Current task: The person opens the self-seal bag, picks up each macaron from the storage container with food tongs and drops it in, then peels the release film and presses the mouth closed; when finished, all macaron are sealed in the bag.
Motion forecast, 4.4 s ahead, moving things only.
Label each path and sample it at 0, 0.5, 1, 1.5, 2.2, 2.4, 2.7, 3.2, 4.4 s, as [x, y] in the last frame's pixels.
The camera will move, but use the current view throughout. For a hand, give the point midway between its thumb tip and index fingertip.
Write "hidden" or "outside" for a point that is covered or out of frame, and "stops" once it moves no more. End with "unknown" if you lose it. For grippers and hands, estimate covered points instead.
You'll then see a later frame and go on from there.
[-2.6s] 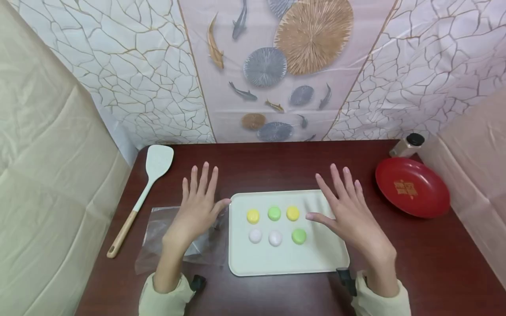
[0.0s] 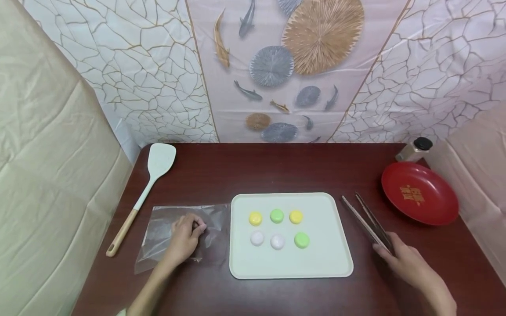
metal food tongs: [370, 226] [344, 239] [333, 252] [333, 249] [283, 238] [274, 238] [258, 239] [225, 242] [202, 236]
green macaron: [301, 240] [301, 240] [301, 240] [302, 235] [251, 229] [243, 230] [226, 231] [197, 238] [159, 244]
left hand: [211, 225] [209, 222] [206, 220] [207, 220] [204, 222] stops
right hand: [380, 239] [365, 253] [356, 261] [356, 257] [302, 244] [293, 243] [275, 241] [245, 242] [212, 242]

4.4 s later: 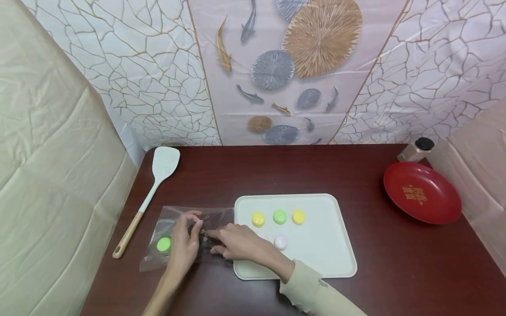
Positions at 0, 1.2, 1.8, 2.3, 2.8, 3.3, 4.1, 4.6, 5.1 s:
metal food tongs: [206, 237] [325, 226] [331, 229] [323, 229] [294, 230] [257, 239] [228, 233] [219, 234] [209, 235]
yellow macaron: [299, 217] [299, 217] [299, 217] [289, 215] [258, 221] [223, 234] [192, 228] [189, 228] [171, 227]
right hand: [216, 243] [343, 235] [352, 240] [344, 237] [314, 237] [278, 241] [247, 235] [235, 234] [222, 232]

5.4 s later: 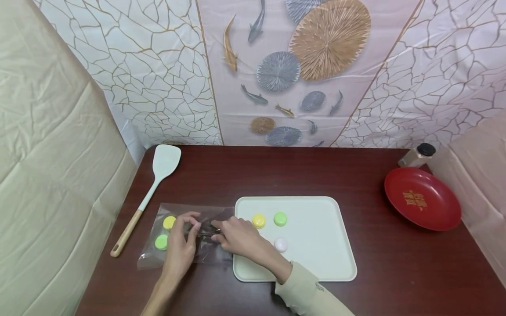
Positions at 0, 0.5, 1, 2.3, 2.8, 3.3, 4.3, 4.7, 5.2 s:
metal food tongs: [207, 233] [208, 230] [246, 227] [315, 247] [317, 249] [306, 243] [253, 236] [228, 240] [215, 241]
pale lilac macaron: [281, 244] [281, 244] [281, 244] [281, 244] [282, 242] [271, 237] [216, 232] [198, 237] hidden
right hand: [218, 232] [223, 229] [263, 231] [333, 252] [337, 253] [326, 246] [270, 239] [249, 241] [232, 240]

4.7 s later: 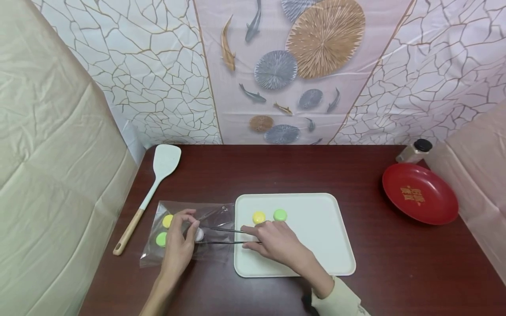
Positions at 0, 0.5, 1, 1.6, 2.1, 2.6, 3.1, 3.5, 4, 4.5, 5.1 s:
metal food tongs: [229, 237] [215, 238] [216, 238] [259, 229] [299, 225] [313, 226] [313, 226] [313, 225] [298, 224] [264, 231] [233, 228]
green macaron: [280, 215] [280, 215] [280, 215] [280, 215] [280, 215] [280, 215] [281, 214] [281, 214] [265, 213] [229, 227] [204, 223]
right hand: [249, 237] [232, 237] [231, 238] [277, 232] [315, 232] [329, 233] [328, 233] [327, 232] [314, 230] [280, 233] [251, 230]

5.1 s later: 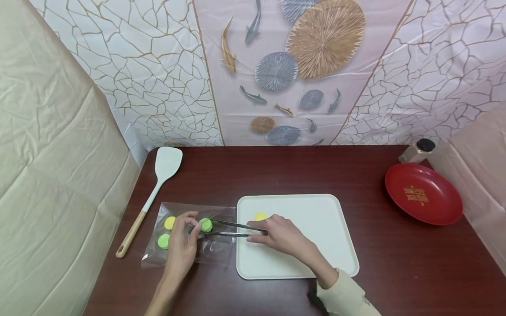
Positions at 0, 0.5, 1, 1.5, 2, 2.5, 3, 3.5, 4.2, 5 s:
metal food tongs: [235, 230] [218, 227] [213, 228] [230, 228] [275, 233] [299, 242] [299, 244] [299, 244] [268, 238] [233, 239]
green macaron: [206, 225] [189, 227] stops
pale lilac macaron: [263, 239] [263, 239] [263, 239] [263, 239] [263, 239] [263, 239] [263, 239] [262, 239] [232, 234] [202, 237]
right hand: [252, 232] [234, 228] [229, 228] [248, 229] [294, 237] [314, 247] [315, 248] [314, 247] [285, 240] [252, 241]

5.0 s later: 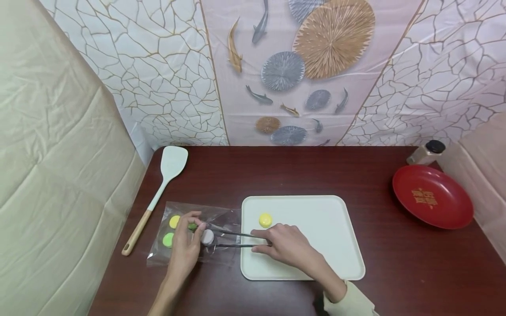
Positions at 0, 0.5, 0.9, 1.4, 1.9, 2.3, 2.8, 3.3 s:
metal food tongs: [238, 240] [233, 241] [249, 238] [296, 225] [303, 229] [301, 230] [281, 234] [252, 231]
yellow macaron: [266, 219] [266, 219] [266, 219] [266, 219] [266, 219] [266, 220] [244, 227] [217, 225]
right hand: [257, 242] [253, 242] [269, 239] [311, 232] [318, 235] [316, 236] [296, 237] [267, 233]

